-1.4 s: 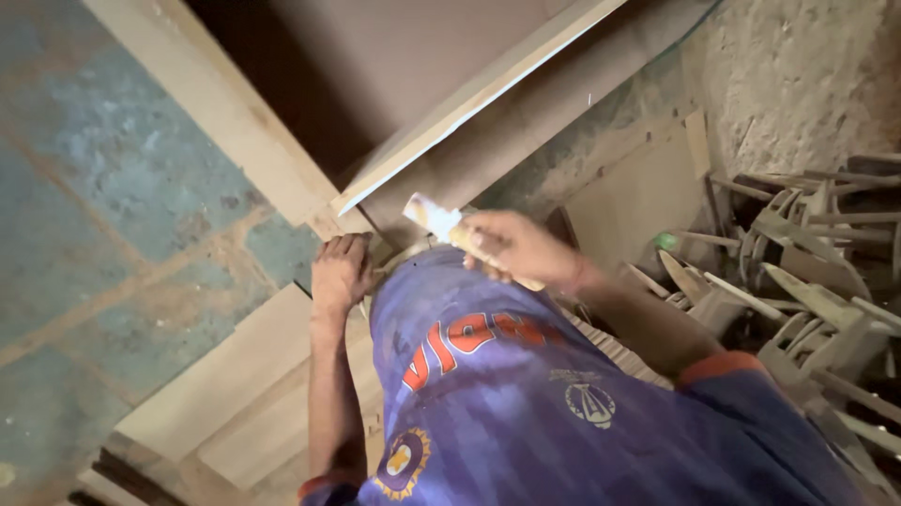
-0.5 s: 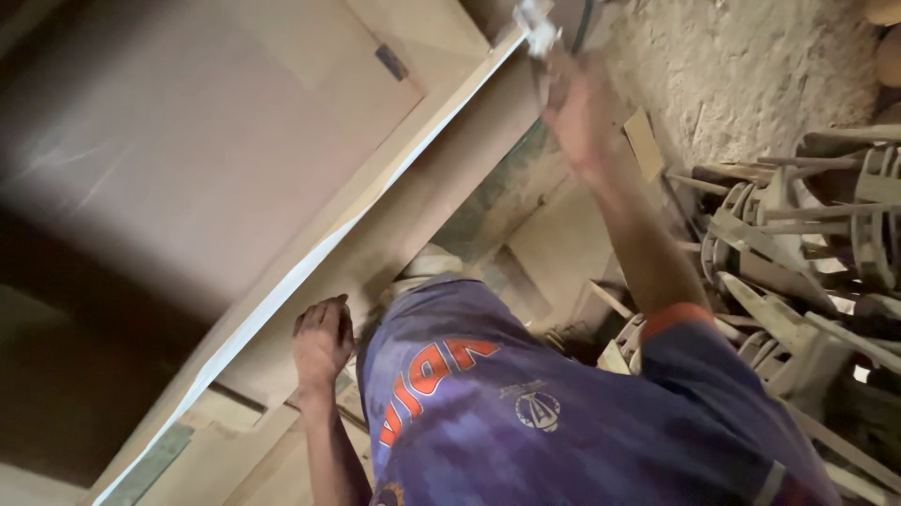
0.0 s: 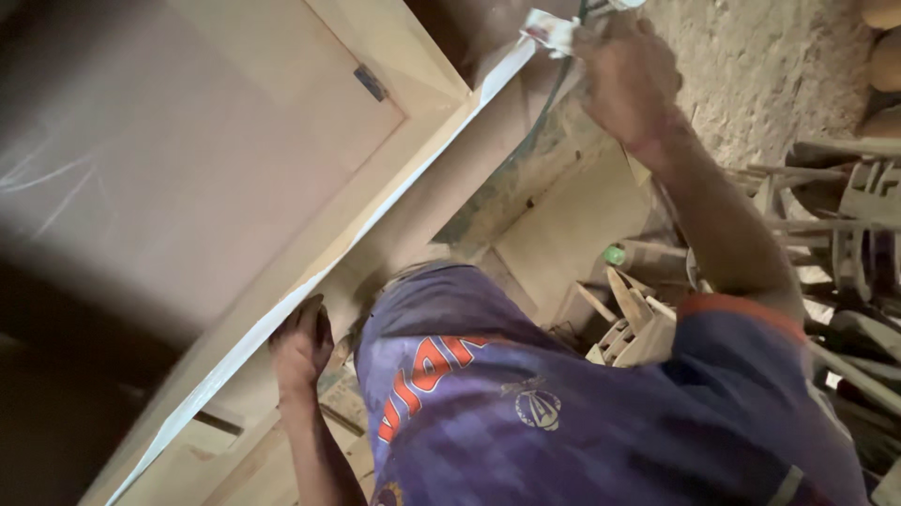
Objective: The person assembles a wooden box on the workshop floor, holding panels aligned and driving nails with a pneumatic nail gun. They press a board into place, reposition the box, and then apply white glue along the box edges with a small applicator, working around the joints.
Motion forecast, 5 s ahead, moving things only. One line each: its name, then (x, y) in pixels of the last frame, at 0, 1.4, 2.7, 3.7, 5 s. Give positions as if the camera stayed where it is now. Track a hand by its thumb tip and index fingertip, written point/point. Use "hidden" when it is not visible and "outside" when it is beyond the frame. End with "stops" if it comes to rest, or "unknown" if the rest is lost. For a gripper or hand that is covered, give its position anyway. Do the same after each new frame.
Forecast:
wooden glue applicator stick: (577, 41) (492, 103) (409, 228) (395, 225) (209, 467)
left hand: (322, 314)/(319, 297) (318, 331)/(313, 315) (276, 377)/(269, 364) (270, 412)/(258, 397) (145, 455)/(137, 441)
right hand: (590, 80)/(574, 41) (510, 132)/(480, 100) (433, 247)/(421, 234) (405, 236)/(395, 226) (245, 494)/(202, 472)

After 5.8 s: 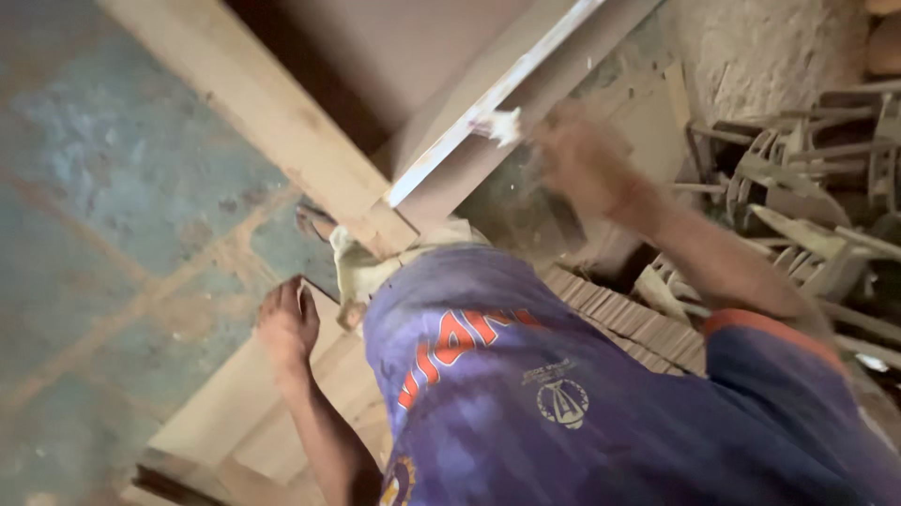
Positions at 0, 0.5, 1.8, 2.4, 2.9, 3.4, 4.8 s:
wooden glue applicator stick: (524, 132) outside outside outside outside outside (359, 74)
left hand: (306, 289)/(299, 277) (372, 242)/(369, 233) (549, 115)/(540, 105) (570, 93)/(558, 83) (512, 126)/(500, 118) (341, 199)/(320, 225) (335, 184)/(322, 214)
right hand: (534, 168)/(515, 130) outside outside outside outside outside (381, 72)/(359, 84)

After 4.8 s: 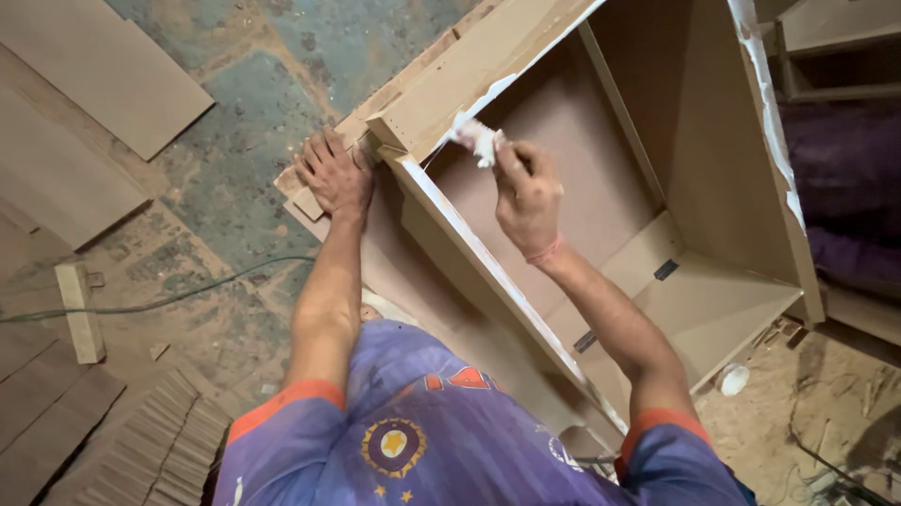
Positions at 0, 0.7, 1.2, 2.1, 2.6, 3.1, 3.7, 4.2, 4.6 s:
wooden glue applicator stick: (496, 152) (551, 71) (579, 68) (632, 35) outside (554, 82) (474, 177) (620, 25) outside
left hand: (358, 143)/(325, 125) (355, 148)/(324, 131) (350, 155)/(319, 133) (341, 153)/(310, 134) (344, 152)/(314, 134) (353, 153)/(319, 133) (354, 148)/(325, 133) (349, 152)/(315, 132) (333, 150)/(310, 132)
right hand: (494, 173)/(491, 149) (543, 101)/(560, 65) (587, 94)/(582, 63) (622, 53)/(644, 17) (667, 23)/outside (563, 106)/(551, 74) (494, 177)/(470, 163) (624, 17)/(630, 3) outside

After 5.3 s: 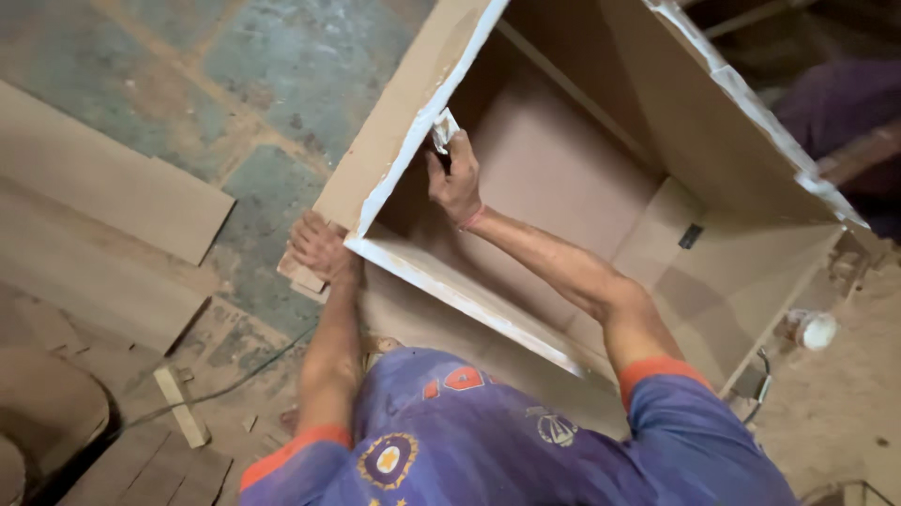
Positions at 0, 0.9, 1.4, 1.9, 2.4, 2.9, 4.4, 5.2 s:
wooden glue applicator stick: (446, 141) (796, 341) (749, 285) (734, 447) hidden hidden (726, 406) (730, 367)
left hand: (336, 221)/(306, 208) (340, 296)/(317, 293) (442, 416)/(431, 412) (430, 368)/(422, 363) (444, 363)/(431, 365) (453, 360)/(440, 363) (446, 415)/(442, 425) (448, 404)/(440, 417)
right hand: (433, 155)/(440, 137) (786, 354)/(788, 330) (740, 295)/(756, 284) (736, 460)/(732, 452) (668, 453)/(666, 452) (665, 463)/(667, 461) (721, 413)/(726, 409) (724, 372)/(735, 367)

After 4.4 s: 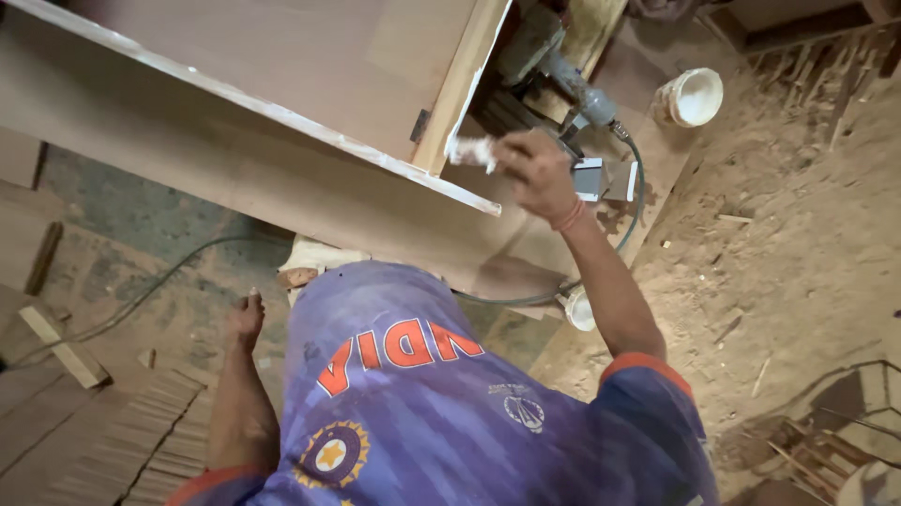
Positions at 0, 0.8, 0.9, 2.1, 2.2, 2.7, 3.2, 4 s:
wooden glue applicator stick: (496, 153) (504, 108) (500, 153) (558, 14) (564, 39) outside outside (547, 1)
left hand: (257, 274)/(266, 291) (244, 255)/(249, 277) (245, 260)/(252, 280) (242, 233)/(246, 257) (247, 239)/(249, 253) (238, 224)/(242, 238) (248, 212)/(244, 216) (258, 232)/(258, 245)
right hand: (499, 169)/(489, 153) (502, 119)/(507, 104) (501, 148)/(498, 137) (557, 31)/(557, 6) (555, 54)/(554, 30) outside outside (546, 20)/outside

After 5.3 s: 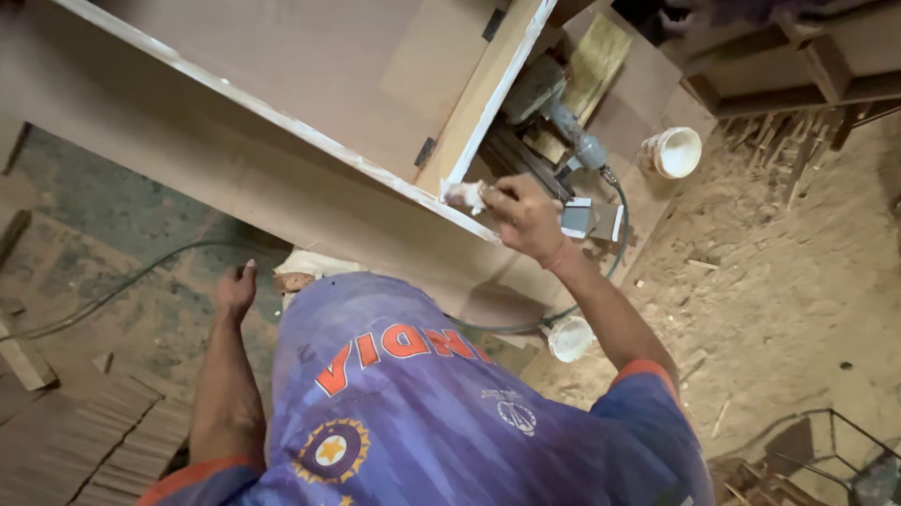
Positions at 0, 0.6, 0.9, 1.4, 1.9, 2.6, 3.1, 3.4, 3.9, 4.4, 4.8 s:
wooden glue applicator stick: (490, 200) (552, 104) (573, 27) (474, 187) (471, 207) (486, 272) (531, 317) (522, 324) (571, 381) (600, 357) (600, 357)
left hand: (257, 251)/(251, 260) (250, 259)/(247, 272) (235, 269)/(228, 274) (249, 286)/(236, 288) (242, 260)/(230, 260) (241, 242)/(243, 238) (218, 218)/(220, 216) (219, 218)/(220, 217) (206, 231)/(199, 236) (192, 266)/(186, 258) (209, 341)/(206, 338)
right hand: (494, 200)/(485, 187) (536, 113)/(538, 95) (555, 11)/(564, 3) (470, 188)/(465, 180) (467, 219)/(463, 210) (465, 300)/(484, 272) (518, 334)/(530, 299) (510, 333)/(520, 302) (564, 374)/(569, 372) (462, 170)/(449, 171) (440, 223)/(436, 219)

